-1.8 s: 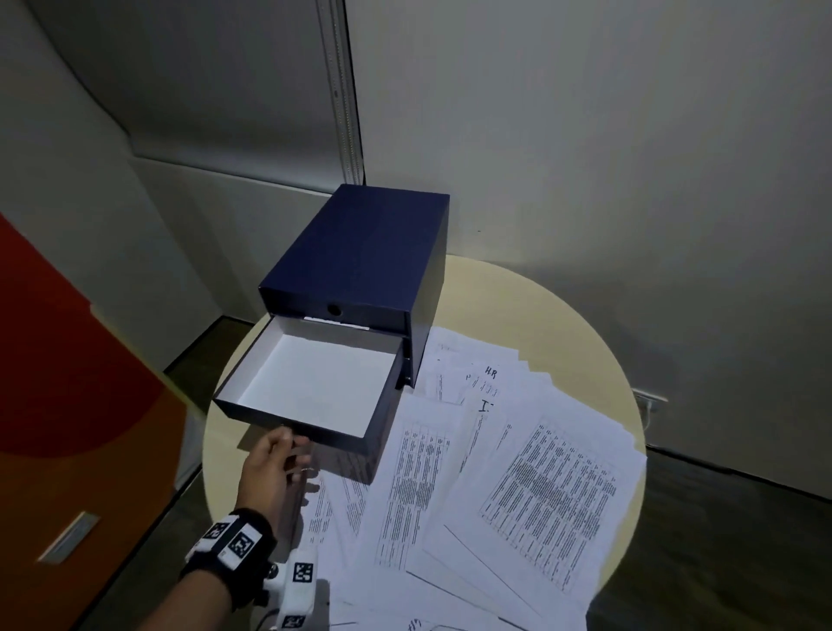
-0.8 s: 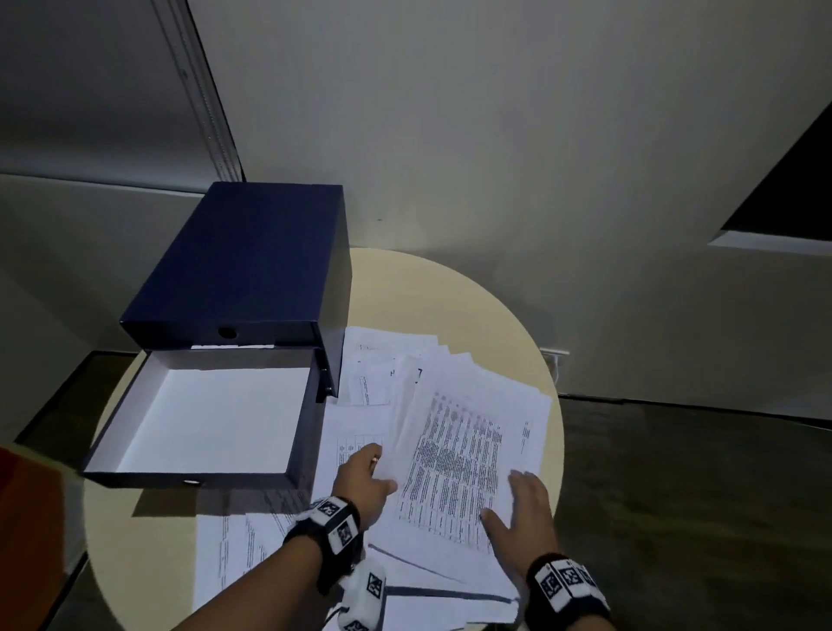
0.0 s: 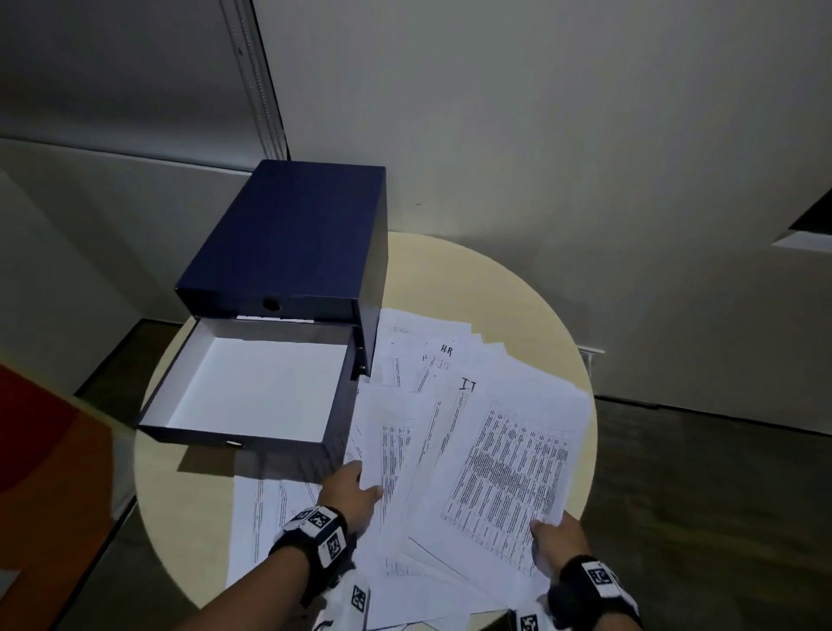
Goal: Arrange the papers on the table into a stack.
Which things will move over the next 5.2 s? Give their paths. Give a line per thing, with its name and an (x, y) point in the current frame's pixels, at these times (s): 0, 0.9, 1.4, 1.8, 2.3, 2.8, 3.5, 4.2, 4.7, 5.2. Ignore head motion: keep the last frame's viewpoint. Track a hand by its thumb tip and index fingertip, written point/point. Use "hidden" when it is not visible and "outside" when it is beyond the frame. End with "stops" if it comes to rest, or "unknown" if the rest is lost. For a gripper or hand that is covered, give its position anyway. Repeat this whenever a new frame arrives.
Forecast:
stack of printed white papers: (501, 481) (471, 455) (465, 460) (396, 487) (396, 488) (397, 488) (421, 491) (425, 491) (423, 498) (438, 503)
left hand: (378, 486)/(364, 489) (407, 396)/(393, 396) (419, 441)/(390, 406) (350, 487)/(329, 488) (346, 490)/(327, 489) (345, 491)/(328, 490) (367, 479)/(332, 478) (366, 488)/(336, 491) (366, 495)/(355, 490) (395, 493)/(377, 466)
right hand: (532, 527)/(534, 524) (526, 496)/(526, 479) (515, 483)/(520, 472) (520, 496)/(557, 486) (571, 508)/(567, 512) (613, 505)/(619, 505) (495, 494)/(499, 495) (582, 492)/(582, 492) (630, 471)/(633, 463) (487, 536)/(503, 521)

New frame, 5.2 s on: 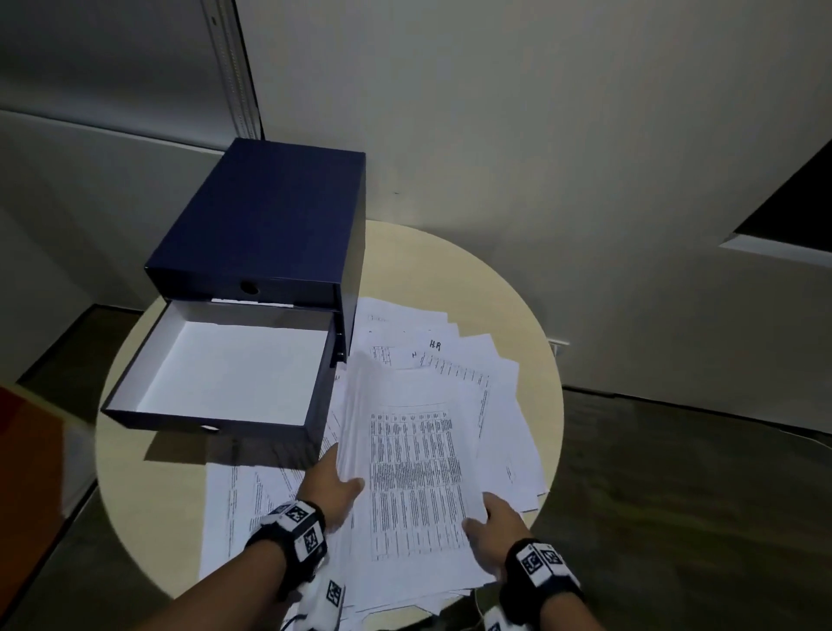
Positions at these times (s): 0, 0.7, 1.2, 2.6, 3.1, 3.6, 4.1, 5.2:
stack of printed white papers: (416, 484) (475, 419) (459, 453) (471, 478) (450, 463) (443, 486) (443, 493) (446, 494)
left hand: (375, 475)/(356, 450) (409, 438)/(403, 451) (311, 484)/(256, 471) (365, 406)/(363, 382) (380, 419)/(382, 436) (379, 456)/(376, 437) (327, 470)/(306, 474) (374, 463)/(371, 478)
right hand: (462, 514)/(476, 500) (501, 465)/(508, 471) (493, 477)/(502, 487) (494, 505)/(508, 505) (516, 468)/(508, 483) (501, 495)/(515, 496) (495, 516)/(518, 504) (494, 518)/(516, 501)

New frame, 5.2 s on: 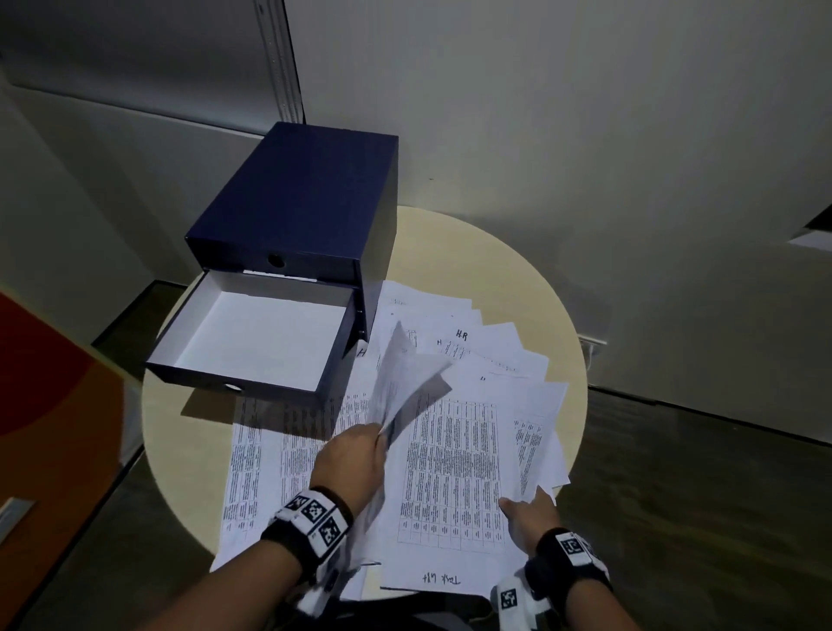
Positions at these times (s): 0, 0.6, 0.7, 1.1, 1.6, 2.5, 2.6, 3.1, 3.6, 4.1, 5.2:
stack of printed white papers: (455, 476) (459, 459) (452, 441) (447, 457) (382, 463) (382, 462) (382, 461) (382, 462) (379, 450) (378, 453) (400, 436)
left hand: (381, 435)/(377, 450) (384, 365)/(386, 376) (395, 397)/(394, 394) (398, 430)/(367, 413) (335, 452)/(329, 465) (336, 450)/(331, 464) (335, 451)/(331, 464) (338, 452)/(331, 462) (338, 434)/(325, 443) (354, 460)/(318, 453) (357, 460)/(340, 434)
right hand: (500, 505)/(526, 492) (510, 498)/(508, 488) (503, 490)/(512, 484) (492, 485)/(487, 470) (502, 460)/(525, 442) (531, 469)/(536, 470) (536, 466)/(538, 467) (587, 394)/(621, 362) (418, 489)/(448, 472) (510, 469)/(518, 472) (437, 500)/(438, 486)

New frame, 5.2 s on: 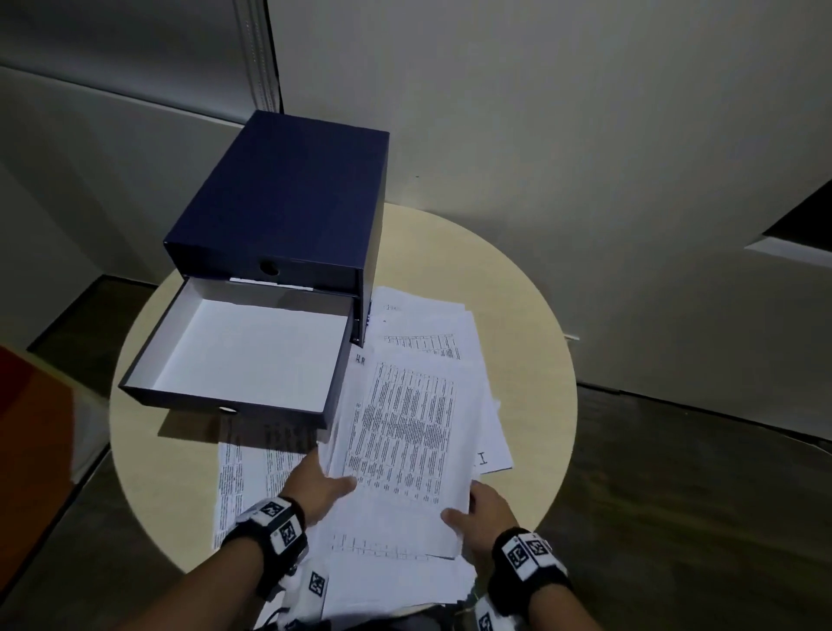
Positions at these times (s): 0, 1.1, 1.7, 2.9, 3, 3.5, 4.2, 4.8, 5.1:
stack of printed white papers: (403, 449) (501, 399) (494, 444) (454, 467) (454, 468) (450, 468) (457, 473) (469, 477) (463, 467)
left hand: (360, 476)/(338, 449) (429, 424)/(434, 391) (290, 473)/(224, 459) (309, 531)/(339, 461) (329, 513)/(352, 455) (328, 374)/(342, 341) (385, 429)/(383, 432) (314, 435)/(302, 445) (293, 437)/(280, 448)
right hand: (446, 514)/(444, 498) (514, 451)/(525, 447) (534, 481)/(539, 478) (494, 490)/(505, 487) (495, 489)/(505, 486) (497, 490)/(504, 488) (513, 474)/(523, 491) (509, 517)/(516, 507) (511, 505)/(519, 498)

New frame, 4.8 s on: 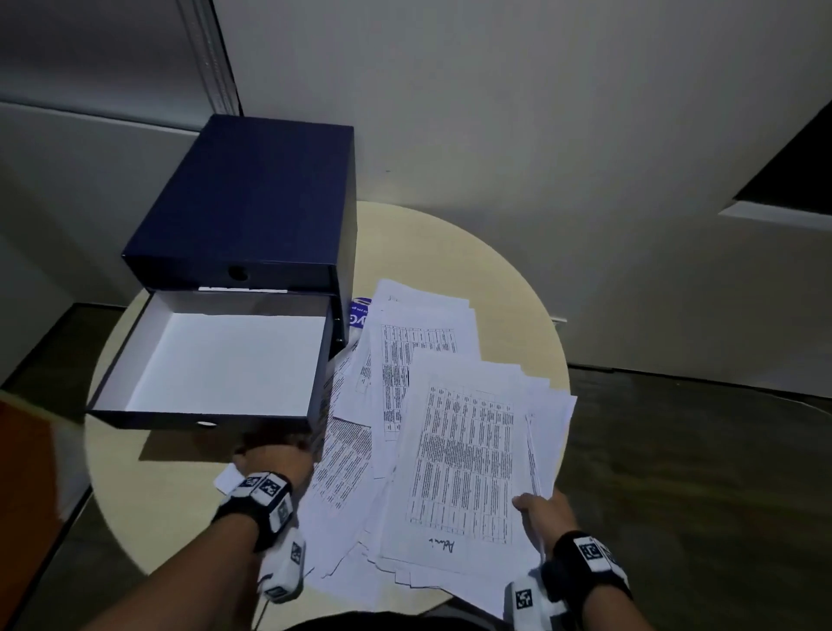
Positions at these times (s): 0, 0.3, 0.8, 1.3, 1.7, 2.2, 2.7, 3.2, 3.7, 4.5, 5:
stack of printed white papers: (468, 468) (461, 459) (461, 463) (462, 462) (458, 455) (461, 457) (510, 469) (501, 470) (496, 470) (475, 472) (488, 488)
left hand: (303, 443)/(292, 455) (282, 447)/(270, 460) (346, 471)/(348, 468) (439, 373)/(440, 366) (381, 402)/(376, 391) (392, 450)/(379, 457) (378, 429)/(347, 402) (386, 413)/(357, 401) (391, 373)/(398, 352) (396, 464)/(398, 441) (348, 454)/(317, 439)
right hand: (512, 504)/(517, 494) (512, 492)/(520, 484) (503, 484)/(522, 478) (506, 487)/(524, 478) (506, 482)/(507, 476) (512, 468)/(520, 473) (550, 505)/(558, 498) (544, 505)/(551, 495) (537, 506)/(545, 495) (553, 465)/(543, 474) (539, 514)/(542, 492)

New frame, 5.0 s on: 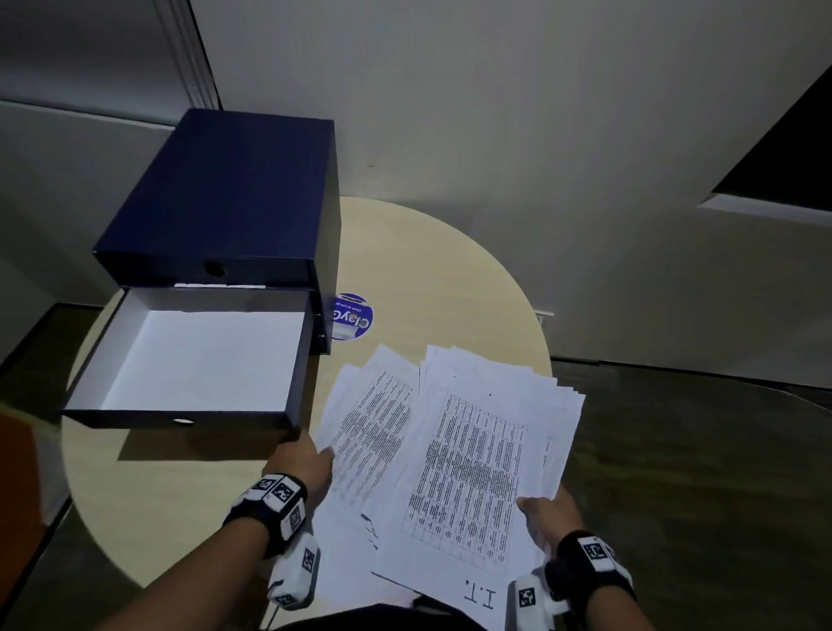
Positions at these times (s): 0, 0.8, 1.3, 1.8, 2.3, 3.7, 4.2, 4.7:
stack of printed white papers: (471, 479) (446, 481) (445, 458) (467, 341) (454, 349) (441, 363) (435, 348) (443, 329)
left hand: (330, 448)/(300, 434) (390, 353)/(375, 337) (392, 449)/(371, 421) (399, 372)/(386, 355) (383, 371)/(381, 334) (366, 358)/(362, 322) (374, 342)/(360, 320) (386, 325)/(359, 292)
right hand: (521, 504)/(524, 482) (497, 466)/(496, 466) (484, 479)/(501, 460) (503, 402)/(509, 387) (503, 394)/(498, 392) (506, 389)/(507, 386) (496, 370)/(501, 348) (506, 340)/(542, 321)

